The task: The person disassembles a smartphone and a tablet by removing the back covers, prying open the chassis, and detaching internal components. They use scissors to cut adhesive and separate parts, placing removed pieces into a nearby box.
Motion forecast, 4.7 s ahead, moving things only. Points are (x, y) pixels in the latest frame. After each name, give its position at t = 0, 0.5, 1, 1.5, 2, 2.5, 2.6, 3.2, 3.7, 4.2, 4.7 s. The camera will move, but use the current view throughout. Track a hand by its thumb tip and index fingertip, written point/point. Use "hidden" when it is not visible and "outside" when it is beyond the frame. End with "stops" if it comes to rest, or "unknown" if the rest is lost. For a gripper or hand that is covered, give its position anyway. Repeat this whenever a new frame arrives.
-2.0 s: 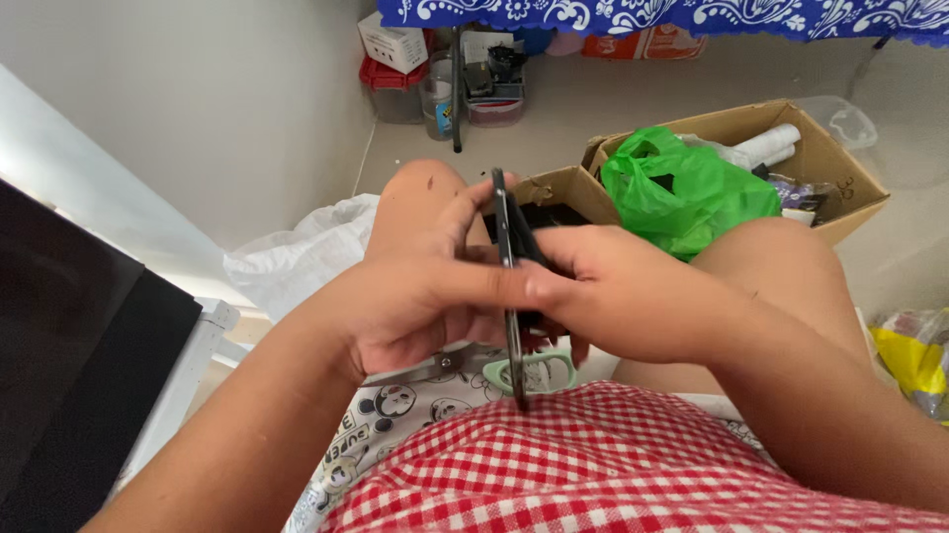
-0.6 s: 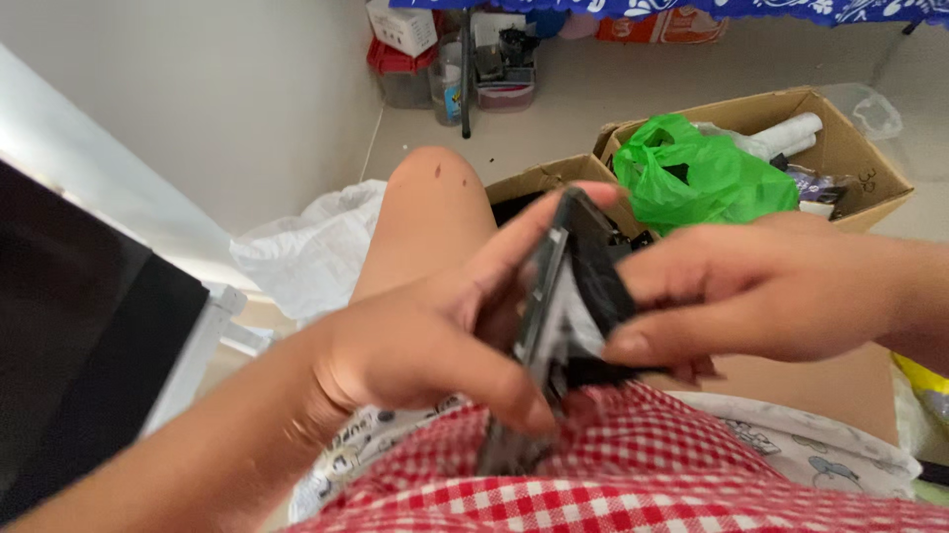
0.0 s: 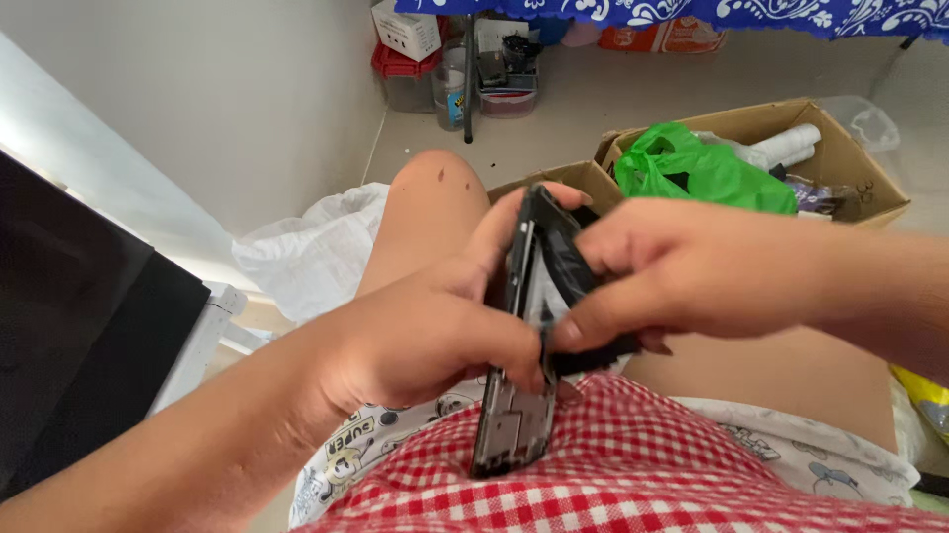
smartphone chassis: (522, 329) (532, 335) (524, 321) (511, 330) (519, 343) (518, 351) (518, 354) (512, 360) (516, 353) (528, 356) (219, 272)
black phone battery with white adhesive strips: (581, 296) (608, 314) (608, 300) (587, 301) (612, 342) (612, 340) (613, 344) (612, 347) (606, 327) (631, 352) (921, 125)
left hand: (536, 362)/(587, 203) (526, 410)/(619, 203) (510, 389)/(592, 175) (531, 169)/(595, 200) (481, 182)/(558, 216) (473, 197)/(557, 235) (471, 202)/(553, 244) (457, 208)/(548, 249) (541, 209)/(544, 167) (536, 211)/(564, 239) (319, 138)/(367, 153)
right hand: (563, 344)/(592, 354) (619, 375)/(627, 384) (621, 359)/(631, 358) (547, 250)/(620, 292) (584, 278)/(620, 317) (630, 278)/(634, 316) (631, 282)/(644, 322) (640, 272)/(634, 301) (589, 258)/(646, 285) (634, 292)/(680, 326) (698, 206)/(701, 235)

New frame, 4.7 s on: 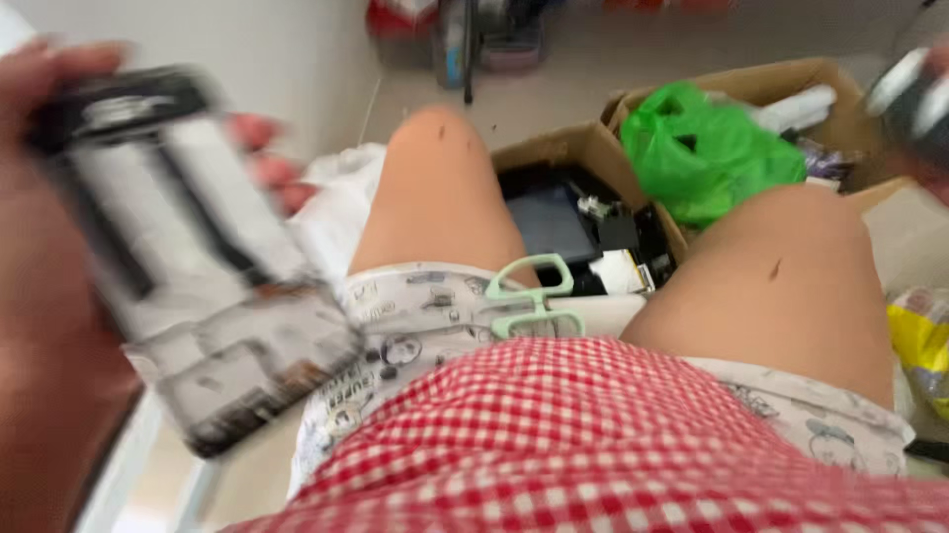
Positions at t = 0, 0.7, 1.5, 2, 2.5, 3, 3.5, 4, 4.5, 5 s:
smartphone chassis: (196, 259) (310, 207) (312, 221) hidden hidden hidden hidden hidden hidden hidden
black phone battery with white adhesive strips: (916, 107) (561, 213) (474, 172) (669, 100) hidden hidden hidden hidden hidden hidden
white plastic bag: (338, 207) (338, 207) (338, 207) (296, 175) (314, 207) (316, 248) (285, 258) (323, 274) (287, 257) (307, 296)
black tablet: (546, 222) (546, 222) (546, 222) (546, 222) (546, 222) (546, 222) (546, 222) (504, 201) (537, 232) (566, 261)
left hand: (300, 117)/(352, 135) (237, 119)/(289, 127) (319, 195)/(309, 213) (347, 276)/(321, 296) (287, 245)/(288, 239) (271, 237)/(262, 234) (124, 265)/(111, 281) (314, 268)/(288, 228) (252, 301)/(247, 295) (325, 331)/(308, 330)
right hand: (692, 192)/(695, 222) (615, 158)/(578, 205) (513, 166)/(491, 171) (675, 94)/(679, 98) (593, 146)/(602, 141) (509, 158)/(515, 163) (569, 265)/(589, 268) (559, 267)/(574, 273) (575, 261)/(581, 263) (548, 217)/(571, 214)

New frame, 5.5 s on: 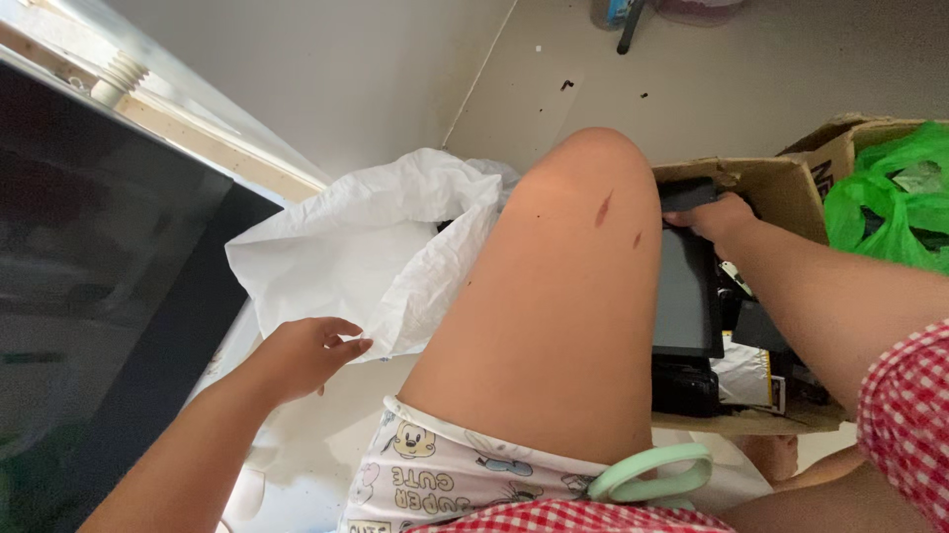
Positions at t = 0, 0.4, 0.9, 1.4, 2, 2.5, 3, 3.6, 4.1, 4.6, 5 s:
black tablet: (685, 281) (699, 283) (925, 231) outside (426, 96) outside (168, 239) (236, 229) (217, 230) (201, 279) (214, 291)
black phone screen panel: (687, 197) (728, 196) outside outside outside (346, 186) (295, 344) (295, 344) (295, 344) hidden hidden
strip of black tape: hidden hidden hidden hidden hidden hidden hidden (330, 254) (317, 252) (302, 304) (310, 329)
left hand: (370, 346)/(358, 338) (363, 335)/(353, 324) (451, 230)/(444, 232) (835, 276)/(723, 187) (287, 195)/(312, 178) outside (53, 359)/(55, 339) (94, 346)/outside (45, 322)/(80, 288) (87, 329)/(97, 290) (99, 323)/(116, 279)
right hand: (668, 215)/(709, 214) (753, 208)/(768, 194) outside outside outside (439, 129)/(428, 134) (395, 113)/(362, 196) (429, 133)/(414, 103) (421, 131)/(403, 90) (343, 165)/(341, 128) (273, 247)/(279, 204)

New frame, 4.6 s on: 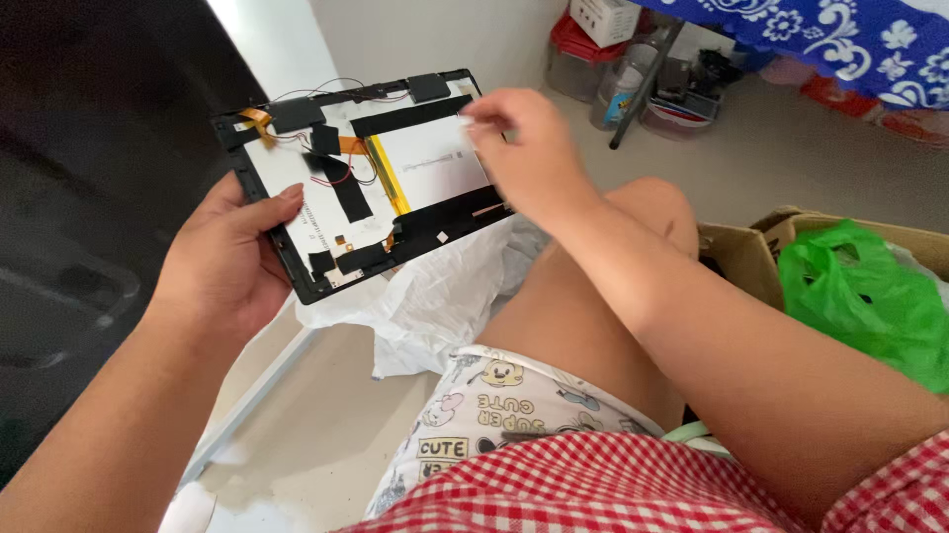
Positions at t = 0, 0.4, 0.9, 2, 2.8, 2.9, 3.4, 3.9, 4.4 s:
black tablet: (368, 184) (386, 187) (405, 194) (431, 191) (429, 189) (426, 188) (413, 176) (439, 175) (468, 196)
strip of black tape: (433, 216) (442, 229) (455, 253) (483, 259) (482, 256) (478, 255) (472, 237) (500, 219) hidden
left hand: (292, 194)/(300, 172) (314, 186)/(326, 163) (333, 187)/(345, 158) (383, 182)/(391, 151) (373, 180)/(380, 141) (370, 185)/(378, 150) (330, 159)/(349, 138) (347, 152)/(369, 134) (379, 174)/(395, 158)
right hand: (472, 136)/(474, 114) (427, 170)/(439, 143) (413, 142)/(442, 124) (457, 137)/(488, 137) (449, 120)/(482, 138) (454, 126)/(481, 138) (477, 175)/(473, 170) (479, 243)/(469, 215) (493, 249)/(502, 239)

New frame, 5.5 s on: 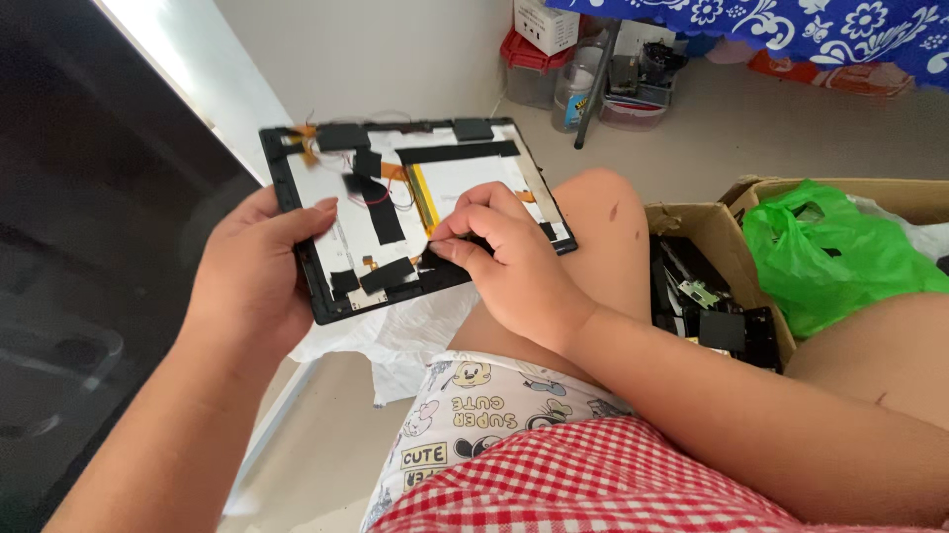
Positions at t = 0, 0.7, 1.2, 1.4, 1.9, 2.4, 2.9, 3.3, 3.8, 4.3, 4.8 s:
black tablet: (412, 215) (427, 223) (418, 197) (430, 186) (435, 183) (401, 208) (411, 202) (422, 213) (425, 210) (433, 195) (429, 212)
left hand: (325, 203)/(336, 189) (332, 218)/(346, 209) (347, 199)/(345, 164) (361, 196)/(354, 154) (370, 188)/(356, 146) (326, 206)/(329, 182) (350, 215)/(338, 182) (353, 225)/(346, 196) (358, 226)/(348, 193) (372, 217)/(356, 177) (367, 224)/(355, 188)
right hand: (442, 251)/(442, 243) (462, 262)/(466, 254) (479, 207)/(499, 270) (455, 245)/(496, 293) (451, 264)/(489, 293) (470, 283)/(495, 307) (444, 252)/(454, 277) (467, 264)/(479, 287) (478, 263)/(485, 288) (478, 245)/(493, 276) (489, 254)/(493, 276)

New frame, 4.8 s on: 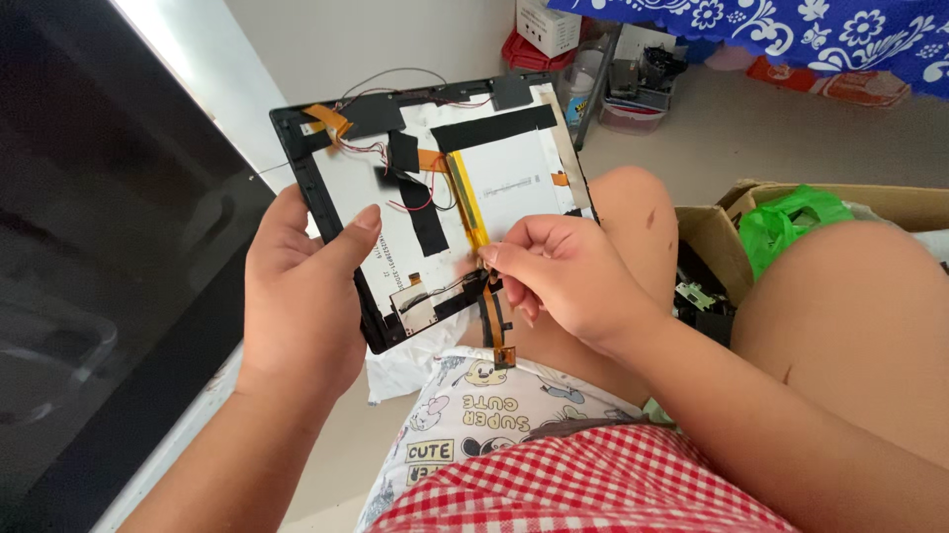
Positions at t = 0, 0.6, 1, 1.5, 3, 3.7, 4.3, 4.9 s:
black tablet: (437, 204) (435, 208) (418, 203) (371, 194) (390, 224) (389, 215) stops
strip of black tape: hidden (499, 245) (500, 248) (568, 219) (570, 213) hidden hidden hidden
left hand: (373, 214)/(362, 177) (359, 218)/(355, 190) (320, 210)/(329, 197) (246, 208)/(253, 193) (280, 223)/(295, 202) (289, 201)/(301, 177) (305, 195)/(312, 174) (302, 198)/(311, 175)
right hand: (495, 250)/(498, 273) (501, 253)/(506, 274) (517, 243)/(530, 266) (603, 202)/(607, 211) (581, 192)/(565, 192) (489, 275)/(525, 259) (498, 273)/(511, 267) (483, 267)/(507, 258)

